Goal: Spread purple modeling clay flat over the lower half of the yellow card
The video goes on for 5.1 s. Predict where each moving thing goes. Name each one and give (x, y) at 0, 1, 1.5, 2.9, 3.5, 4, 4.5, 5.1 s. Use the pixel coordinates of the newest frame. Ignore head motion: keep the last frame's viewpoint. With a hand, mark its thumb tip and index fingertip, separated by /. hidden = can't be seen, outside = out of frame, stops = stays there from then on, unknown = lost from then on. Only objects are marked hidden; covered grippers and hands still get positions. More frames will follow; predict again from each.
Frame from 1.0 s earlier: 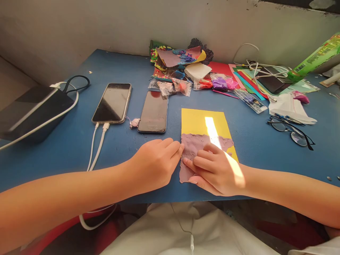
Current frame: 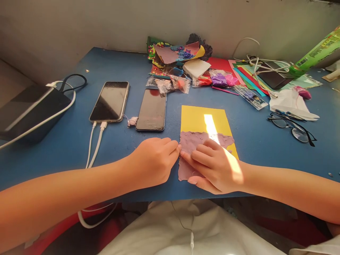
left hand: (175, 152)/(176, 154) (174, 153)/(173, 156) (174, 153)/(175, 154) (212, 158)/(209, 135) (208, 163)/(216, 140) (214, 161)/(221, 146) (212, 163)/(216, 138) (208, 157)/(216, 141)
right hand: (190, 180)/(184, 161) (195, 177)/(181, 167) (191, 181)/(182, 167) (240, 157)/(228, 159) (234, 156)/(222, 150) (229, 150)/(224, 149) (232, 144)/(217, 134) (230, 141)/(218, 142)

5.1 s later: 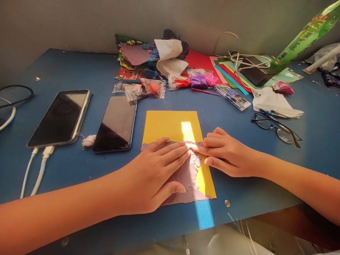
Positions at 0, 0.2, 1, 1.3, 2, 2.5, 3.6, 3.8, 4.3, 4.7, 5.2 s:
left hand: (181, 182)/(193, 157) (180, 182)/(193, 158) (182, 197)/(198, 169) (186, 201)/(200, 172) (189, 218)/(201, 184) (189, 232)/(203, 192) (185, 196)/(199, 173) (185, 196)/(198, 171) (179, 194)/(197, 168) stops
right hand: (205, 160)/(196, 158) (205, 162)/(199, 162) (208, 159)/(213, 172) (210, 163)/(216, 177) (214, 172)/(224, 187) (217, 179)/(231, 196) (221, 188)/(213, 189) (218, 188)/(216, 188) (211, 248)/(188, 198) (202, 241)/(188, 195) (204, 200)/(195, 191)

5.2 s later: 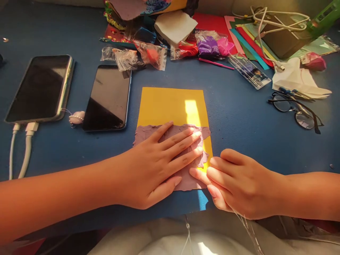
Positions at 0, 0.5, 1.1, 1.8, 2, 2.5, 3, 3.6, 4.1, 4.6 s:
purple modeling clay: (170, 156) (170, 153) (170, 154) (174, 157) (174, 157) (174, 157) (175, 157) stops
yellow card: (172, 123) (172, 123) (175, 123) (178, 122) (178, 122) (178, 122) (182, 121) stops
left hand: (180, 178)/(202, 153) (178, 184)/(202, 171) (170, 161)/(201, 149) (173, 157)/(191, 139) (175, 158)/(191, 142) (166, 152)/(190, 134) (167, 150)/(193, 130) (169, 154)/(190, 137) stops
right hand: (206, 185)/(197, 175) (244, 187)/(215, 175) (211, 233)/(176, 204) (199, 213)/(177, 177) (196, 215)/(181, 180) (205, 200)/(185, 174) (183, 195)/(166, 162) (197, 183)/(175, 169) (200, 184)/(188, 179) (207, 188)/(199, 191)

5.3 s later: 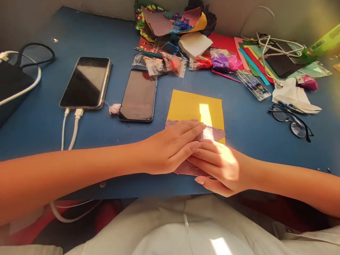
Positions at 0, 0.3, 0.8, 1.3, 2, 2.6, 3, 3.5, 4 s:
left hand: (195, 144)/(206, 128) (195, 146)/(203, 133) (193, 150)/(203, 135) (190, 152)/(202, 131) (188, 153)/(201, 132) (190, 161)/(212, 150) (190, 169)/(212, 161) (190, 173)/(216, 170) (190, 173)/(216, 171)
right hand: (198, 179)/(185, 159) (205, 173)/(191, 164) (217, 176)/(202, 170) (220, 181)/(208, 172) (221, 180)/(202, 169) (231, 176)/(212, 170) (236, 178)/(218, 172) (240, 178)/(221, 172) (248, 177)/(229, 170)

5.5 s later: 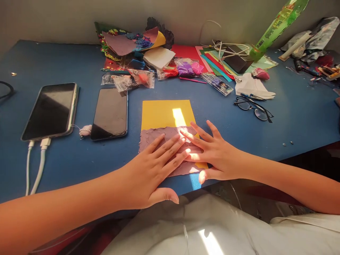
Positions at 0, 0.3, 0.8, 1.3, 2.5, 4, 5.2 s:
yellow card: (168, 126) (169, 127) (169, 126) (170, 126) (161, 128) stops
left hand: (180, 201)/(190, 152) (181, 204)/(190, 156) (179, 205)/(194, 162) (181, 211)/(195, 164) (186, 191)/(193, 161) (174, 166)/(185, 143) (179, 159)/(183, 136)
right hand: (193, 180)/(180, 157) (193, 175)/(180, 155) (194, 157)/(181, 149) (193, 147)/(178, 142) (203, 149)/(203, 154) (203, 157)/(193, 154) (210, 132)/(193, 134)

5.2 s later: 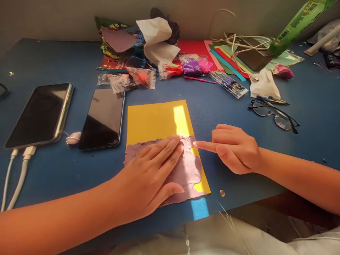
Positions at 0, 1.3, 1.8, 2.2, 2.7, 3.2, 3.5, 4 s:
purple modeling clay: (163, 169) (171, 169) (169, 171) (171, 176) (168, 169) (167, 170) (168, 170) (163, 170)
yellow card: (160, 137) (167, 138) (166, 140) (166, 141) (164, 139) stops
left hand: (178, 181)/(185, 149) (207, 213)/(193, 150) (204, 215)/(199, 151) (189, 190)/(185, 137) (192, 189)/(190, 153) (191, 185)/(192, 152) (190, 183)/(192, 152) (168, 171)/(191, 153)
right hand: (220, 150)/(197, 149) (225, 159)/(211, 162) (221, 158)/(211, 163) (229, 190)/(194, 161) (212, 211)/(188, 159) (219, 203)/(193, 150) (225, 192)/(195, 152) (210, 197)/(182, 167)

